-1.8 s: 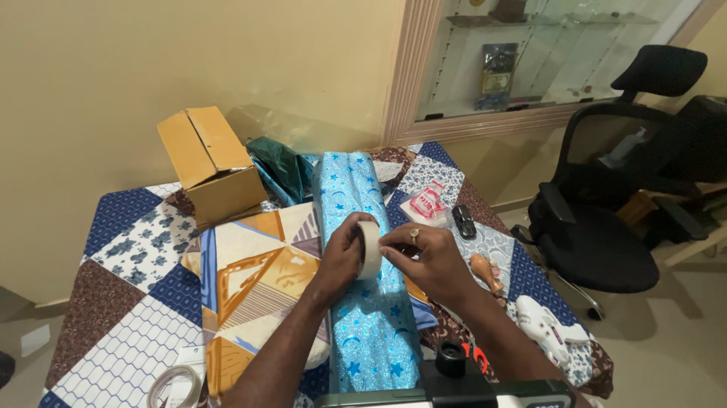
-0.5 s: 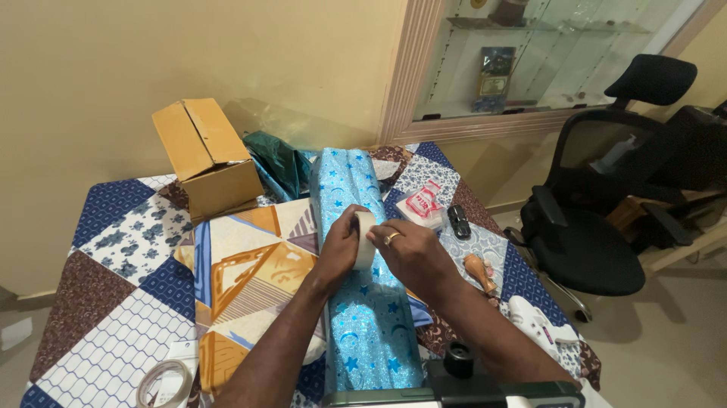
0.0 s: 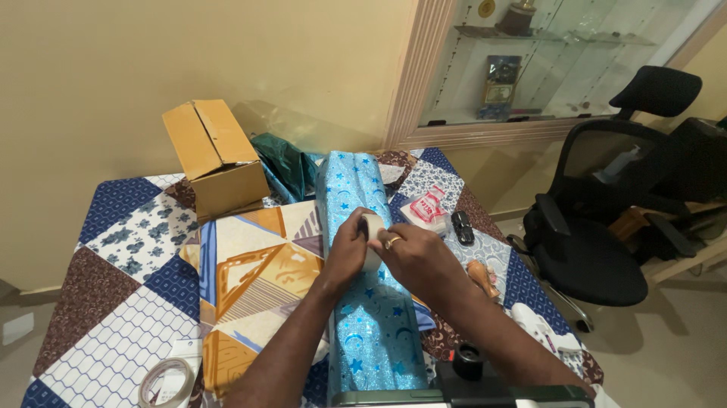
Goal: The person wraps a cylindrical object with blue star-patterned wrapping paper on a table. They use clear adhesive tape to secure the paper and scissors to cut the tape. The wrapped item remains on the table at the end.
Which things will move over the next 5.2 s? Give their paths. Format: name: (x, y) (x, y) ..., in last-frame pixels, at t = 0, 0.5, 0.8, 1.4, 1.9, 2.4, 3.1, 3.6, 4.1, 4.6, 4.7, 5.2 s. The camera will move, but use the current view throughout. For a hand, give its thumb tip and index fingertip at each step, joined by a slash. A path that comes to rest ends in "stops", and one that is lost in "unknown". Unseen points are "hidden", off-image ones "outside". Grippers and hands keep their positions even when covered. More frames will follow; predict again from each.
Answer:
right hand: (373, 247)/(380, 240) (376, 245)/(381, 241) (376, 244)/(381, 240) (378, 242)/(383, 240) (378, 242)/(385, 242) (379, 240)/(385, 240) (384, 247)/(383, 237) (391, 250)/(388, 235) (389, 245)/(383, 232) (398, 250)/(387, 235) stops

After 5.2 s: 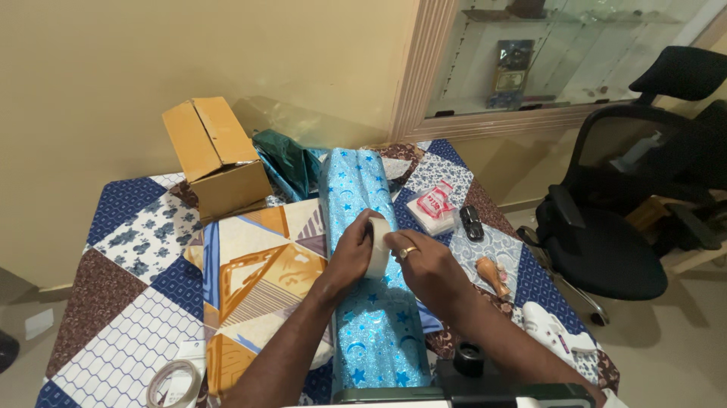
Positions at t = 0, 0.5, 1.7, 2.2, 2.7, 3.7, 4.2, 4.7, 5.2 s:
clear tape roll: (377, 247) (378, 245) (381, 242) (381, 244) (384, 244) (393, 248) (393, 257) (388, 284) (381, 313)
left hand: (375, 229)/(385, 226) (375, 229)/(387, 226) (377, 224)/(387, 224) (379, 227)/(387, 225) (379, 224)/(387, 226) (385, 232)/(393, 229) (388, 242)/(396, 236) (390, 272)/(402, 262) (380, 311)/(392, 288)
right hand: (403, 253)/(390, 237) (390, 256)/(388, 244) (389, 248)/(397, 247) (394, 244)/(402, 241) (402, 241)/(402, 232) (420, 212)/(427, 210) (447, 234)/(441, 234) (463, 290)/(442, 285) (456, 299)/(441, 311)

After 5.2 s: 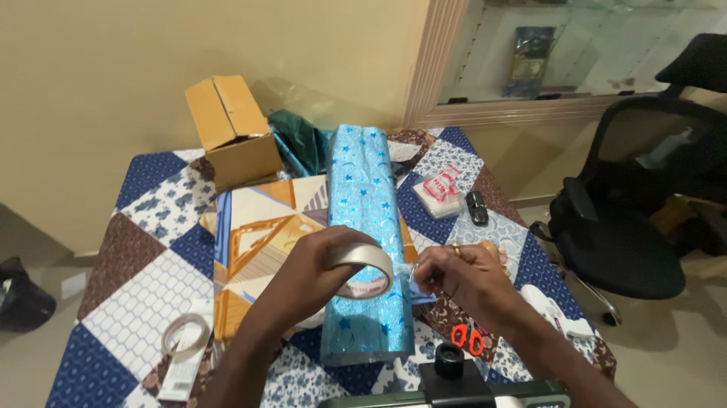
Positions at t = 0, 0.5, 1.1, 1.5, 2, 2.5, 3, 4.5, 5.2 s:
clear tape roll: (362, 271) (358, 291) (273, 277) (284, 277) (290, 299) (276, 341) (280, 360) (267, 400) (302, 310)
left hand: (361, 269)/(374, 249) (348, 292)/(362, 267) (265, 263)/(265, 244) (273, 269)/(280, 252) (282, 296)/(292, 272) (267, 325)/(285, 310) (274, 346)/(290, 326) (262, 387)/(280, 371) (279, 288)/(314, 273)
right hand: (435, 262)/(421, 274) (406, 293)/(399, 275) (409, 260)/(405, 257) (412, 264)/(408, 262) (415, 280)/(411, 278) (412, 329)/(407, 327) (413, 330)/(408, 326) outside/(407, 404) (392, 294)/(387, 291)

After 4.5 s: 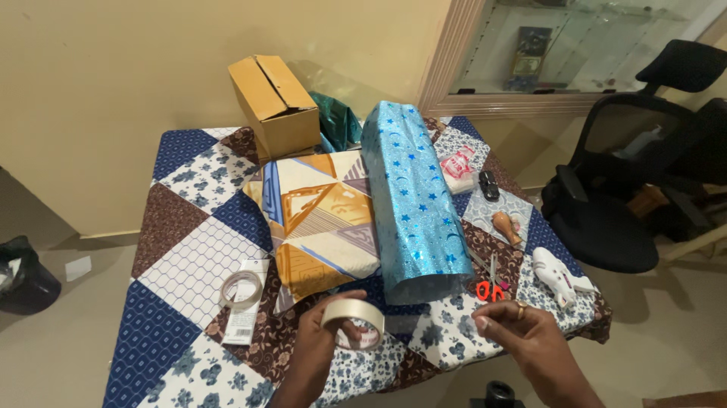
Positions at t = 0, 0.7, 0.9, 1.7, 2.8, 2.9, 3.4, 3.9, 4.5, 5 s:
clear tape roll: (353, 324) (375, 252) (395, 252) (458, 223) (477, 214) (453, 213) (394, 223) (331, 236) (293, 252) (272, 243)
package in blue star-patterned wrapping paper: (413, 195) (413, 195) (411, 193) (434, 191) (436, 190) (430, 189) (414, 193) (389, 192) (362, 195) (344, 203)
left hand: (348, 313)/(361, 301) (361, 230)/(379, 223) (377, 229)/(395, 221) (447, 201)/(456, 194) (467, 203)/(475, 197) (443, 206)/(452, 198) (380, 208)/(392, 207) (315, 218)/(334, 218) (277, 244)/(297, 241) (261, 231)/(278, 232)
right hand: (481, 324)/(475, 323) (459, 234)/(451, 234) (450, 237)/(443, 237) (478, 216)/(470, 215) (515, 216)/(510, 214) (511, 212)/(505, 211) (475, 208)/(469, 205) (430, 199)/(425, 196) (379, 198)/(377, 199) (368, 207)/(365, 210)

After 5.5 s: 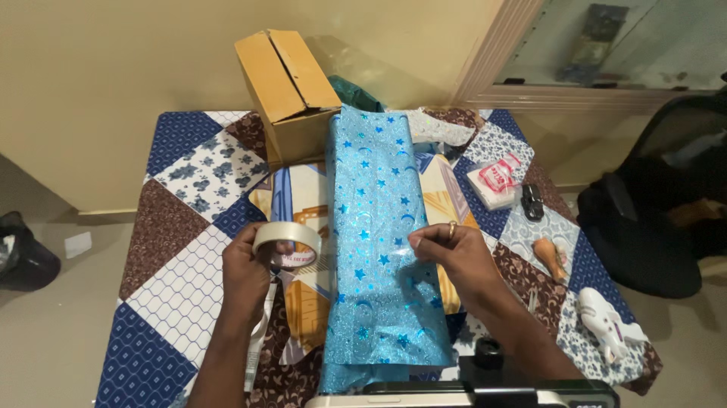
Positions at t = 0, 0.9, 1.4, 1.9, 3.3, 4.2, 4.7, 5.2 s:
clear tape roll: (287, 246) (288, 247) (297, 238) (295, 241) (304, 257) (330, 238) (412, 220) (453, 227)
package in blue star-patterned wrapping paper: (381, 232) (381, 232) (381, 232) (381, 232) (379, 238) (398, 233) (433, 235) (448, 246)
left hand: (280, 239)/(285, 235) (286, 248)/(287, 229) (296, 235)/(298, 219) (291, 241)/(294, 223) (297, 260)/(301, 247) (332, 247)/(331, 241) (406, 232)/(391, 219) (448, 236)/(423, 217)
right hand: (415, 243)/(411, 243) (436, 229)/(432, 228) (434, 237)/(430, 234) (432, 241)/(430, 239) (339, 314)/(342, 246) (398, 306)/(399, 235) (480, 311)/(484, 241) (536, 307)/(533, 300)

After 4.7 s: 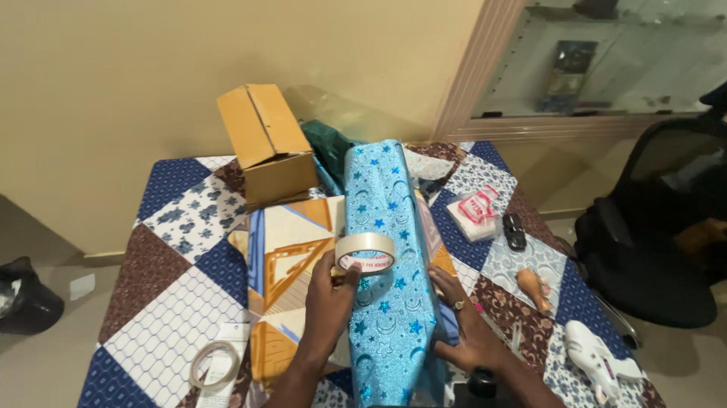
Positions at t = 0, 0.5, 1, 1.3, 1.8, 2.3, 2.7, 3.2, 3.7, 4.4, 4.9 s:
clear tape roll: (365, 253) (403, 259) (409, 258) (411, 255) (408, 256) (410, 253) (405, 250) stops
package in blue star-patterned wrapping paper: (389, 266) (408, 278) stops
orange-handled scissors: (516, 343) (516, 343) (530, 362) (526, 363) (526, 388) (572, 374) (521, 364) (516, 346) (523, 338) (505, 338) (503, 336)
left hand: (356, 266)/(346, 253) (396, 269)/(375, 249) (399, 266)/(383, 248) (402, 259)/(382, 254) (396, 259)/(381, 252) (396, 258)/(384, 251) (389, 255)/(381, 250) stops
right hand: (431, 344)/(432, 272) (509, 337)/(507, 329) (499, 375)/(514, 380) (496, 380)/(516, 383) (509, 406)/outside (550, 393)/(506, 372) (486, 349)/(450, 363) (464, 324)/(440, 343) (464, 313)/(440, 335) (463, 314)/(439, 330) (456, 319)/(440, 333)

